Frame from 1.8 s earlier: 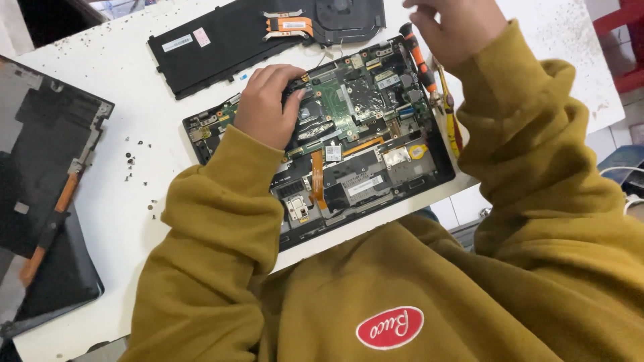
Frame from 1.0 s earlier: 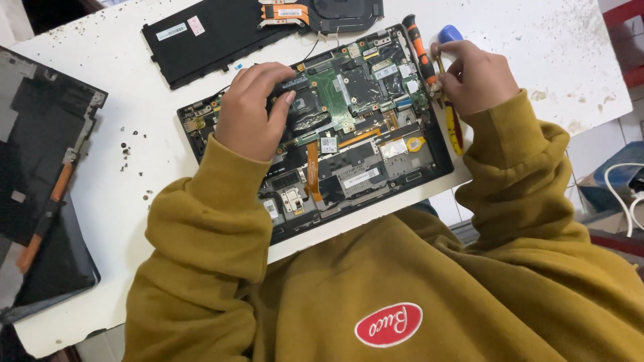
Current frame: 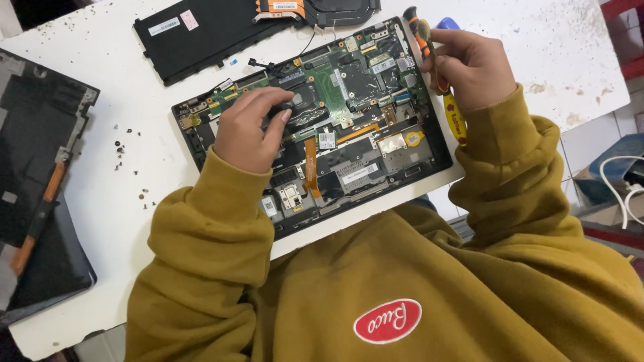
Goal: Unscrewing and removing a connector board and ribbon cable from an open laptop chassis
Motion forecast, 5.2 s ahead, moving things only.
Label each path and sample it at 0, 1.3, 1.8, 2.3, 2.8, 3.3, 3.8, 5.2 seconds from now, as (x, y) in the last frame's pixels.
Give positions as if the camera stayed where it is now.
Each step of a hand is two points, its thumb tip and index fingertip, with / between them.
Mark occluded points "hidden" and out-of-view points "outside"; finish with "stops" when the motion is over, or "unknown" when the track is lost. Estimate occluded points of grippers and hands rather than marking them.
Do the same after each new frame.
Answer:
yellow toothbrush: (446, 88) (435, 71) stops
orange and black screwdriver: (425, 48) (431, 30) (472, 36) (473, 63) (467, 73) (459, 75) (457, 73) (372, 93)
left hand: (285, 111)/(290, 96) (291, 124)/(295, 109) (291, 124)/(296, 112) (298, 161)/(299, 142) (310, 175)/(306, 162) (338, 204)/(317, 173) (314, 171)/(300, 174) (331, 133)/(331, 134)
right hand: (445, 63)/(422, 34) (445, 48)/(447, 24) (476, 36)/(470, 19) (457, 75)/(458, 58) (449, 84)/(525, 46) (447, 84)/(513, 46) (443, 83)/(508, 45) (377, 110)/(370, 79)

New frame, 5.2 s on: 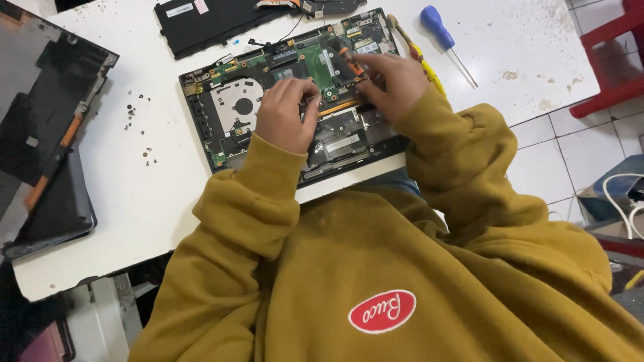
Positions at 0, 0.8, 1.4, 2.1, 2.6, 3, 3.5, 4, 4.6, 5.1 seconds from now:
yellow toothbrush: (420, 58) (418, 51) (326, 83) (307, 105) (308, 107) (302, 114) (310, 103) (308, 106) (297, 108) (307, 96)
orange and black screwdriver: (356, 68) (332, 88) stops
small green circuit card with white label: (314, 102) (308, 88) (298, 80) (280, 67) (274, 74) (272, 72) (269, 76) (264, 69) (266, 68) (273, 76)
left hand: (316, 98)/(316, 98) (298, 99)/(304, 77) (285, 87)/(293, 67) (272, 72)/(275, 53) (267, 77)/(271, 59) (261, 79)/(265, 59) (260, 81)/(266, 60) (252, 74)/(260, 54) (253, 73)/(260, 51) (263, 78)/(268, 63)
right hand: (361, 84)/(355, 56) (425, 63)/(427, 40) (345, 107)/(334, 74) (321, 127)/(312, 95) (319, 128)/(307, 97) (317, 134)/(306, 103) (322, 129)/(312, 97) (322, 128)/(309, 101) (315, 130)/(299, 105) (321, 123)/(308, 94)

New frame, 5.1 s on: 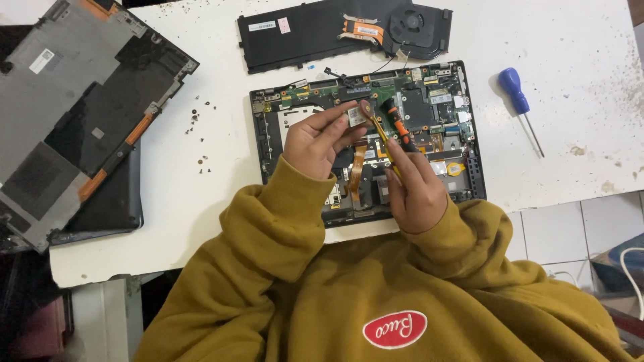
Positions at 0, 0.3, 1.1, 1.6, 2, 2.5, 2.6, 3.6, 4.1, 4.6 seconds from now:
yellow toothbrush: (387, 145) (384, 153) (382, 153) (381, 146) (381, 149) (382, 149) (375, 158) (382, 152) stops
right hand: (393, 171)/(390, 143) (389, 179)/(388, 151) (384, 175)/(382, 147) (384, 177)/(384, 147) (383, 176)/(384, 146) (380, 176)/(385, 145) (378, 180)/(380, 150) (382, 176)/(384, 148) (387, 173)/(387, 144) (387, 172)/(386, 147)

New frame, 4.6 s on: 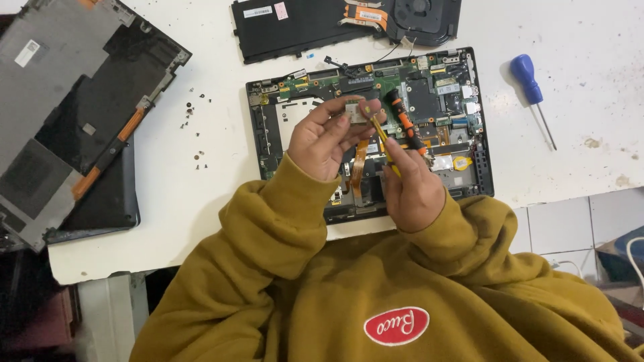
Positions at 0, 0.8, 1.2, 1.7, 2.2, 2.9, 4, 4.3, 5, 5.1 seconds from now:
yellow toothbrush: (386, 146) (389, 140) (398, 135) (399, 138) (396, 145) (392, 148) (395, 152) (388, 169) (400, 150) (393, 154)
small green circuit card with white label: (356, 114) (367, 119) (367, 118) (382, 137) (379, 135) (364, 127) (364, 132) (355, 123) (352, 113) (348, 108)
left hand: (346, 116)/(358, 96) (362, 127)/(372, 99) (364, 130)/(372, 97) (378, 152)/(387, 120) (380, 144)/(385, 121) (355, 132)/(369, 109) (355, 141)/(370, 122) (346, 134)/(363, 111) (353, 126)/(353, 107) (351, 119)/(348, 108)
right hand: (390, 169)/(388, 143) (393, 166)/(387, 140) (402, 159)/(400, 129) (387, 146)/(392, 119) (389, 160)/(391, 128) (402, 169)/(392, 140) (404, 173)/(395, 143) (401, 175)/(391, 147) (409, 166)/(402, 134) (404, 169)/(397, 138)

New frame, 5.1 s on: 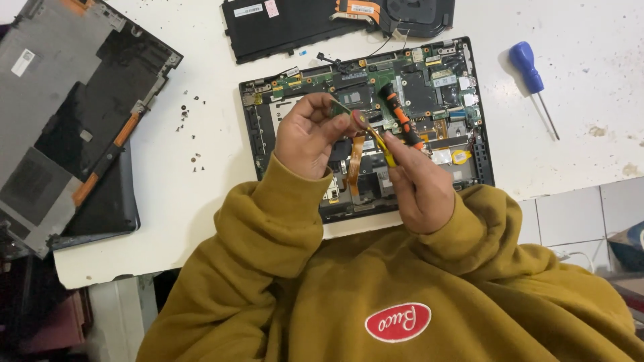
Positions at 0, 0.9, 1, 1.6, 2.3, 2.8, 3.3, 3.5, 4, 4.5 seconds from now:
yellow toothbrush: (386, 153) (386, 140) (377, 155) (380, 146) (375, 155) (375, 161) (377, 161) (384, 151) (382, 151) (373, 161)
small green circuit card with white label: (340, 108) (348, 112) (352, 107) (358, 118) (346, 109) (348, 113) (351, 116) (348, 125) stops
left hand: (343, 119)/(341, 108) (340, 120)/(346, 107) (342, 121)/(347, 108) (347, 125)/(352, 119) (342, 118)/(346, 95) (340, 123)/(346, 100) (341, 126)/(349, 104) (341, 125)/(351, 106) (336, 121)/(345, 106) (333, 118)/(345, 111)
right hand: (399, 168)/(390, 137) (391, 162)/(384, 132) (384, 165)/(377, 132) (387, 163)/(382, 130) (380, 169)/(373, 136) (385, 170)/(376, 140) (386, 171)/(378, 141) (388, 168)/(380, 137) (387, 167)/(377, 136) (383, 171)/(371, 145)

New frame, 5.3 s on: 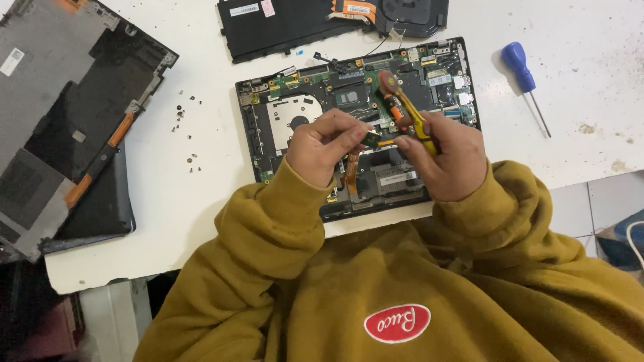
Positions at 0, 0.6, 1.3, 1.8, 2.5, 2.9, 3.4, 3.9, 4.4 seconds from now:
yellow toothbrush: (419, 123) (389, 117) outside (451, 7) (430, 101) (489, 87) (481, 83) (423, 116) (381, 114)
orange and black screwdriver: (401, 120) (401, 120) (401, 120) (401, 120) (421, 81) (485, 68) (484, 81) (483, 96) (483, 96)
small green circuit card with white label: (370, 140) (367, 141) (387, 17) (386, 23) (386, 23) (386, 23) (386, 23) hidden hidden
left hand: (361, 131)/(365, 128) (360, 132)/(360, 131) (349, 119)/(356, 118) (332, 112)/(337, 107) (295, 115)/(300, 107) (291, 141)/(292, 130) (335, 159)/(329, 150) (330, 163)/(325, 151) (300, 149)/(296, 131)
right hand: (401, 139)/(405, 124) (377, 135)/(378, 136) (400, 3)/(406, 4) (437, 16)/(444, 18) (421, 121)/(436, 110) (487, 94)/(497, 107) (477, 96)/(485, 92) (421, 129)/(428, 124) (385, 129)/(392, 123)

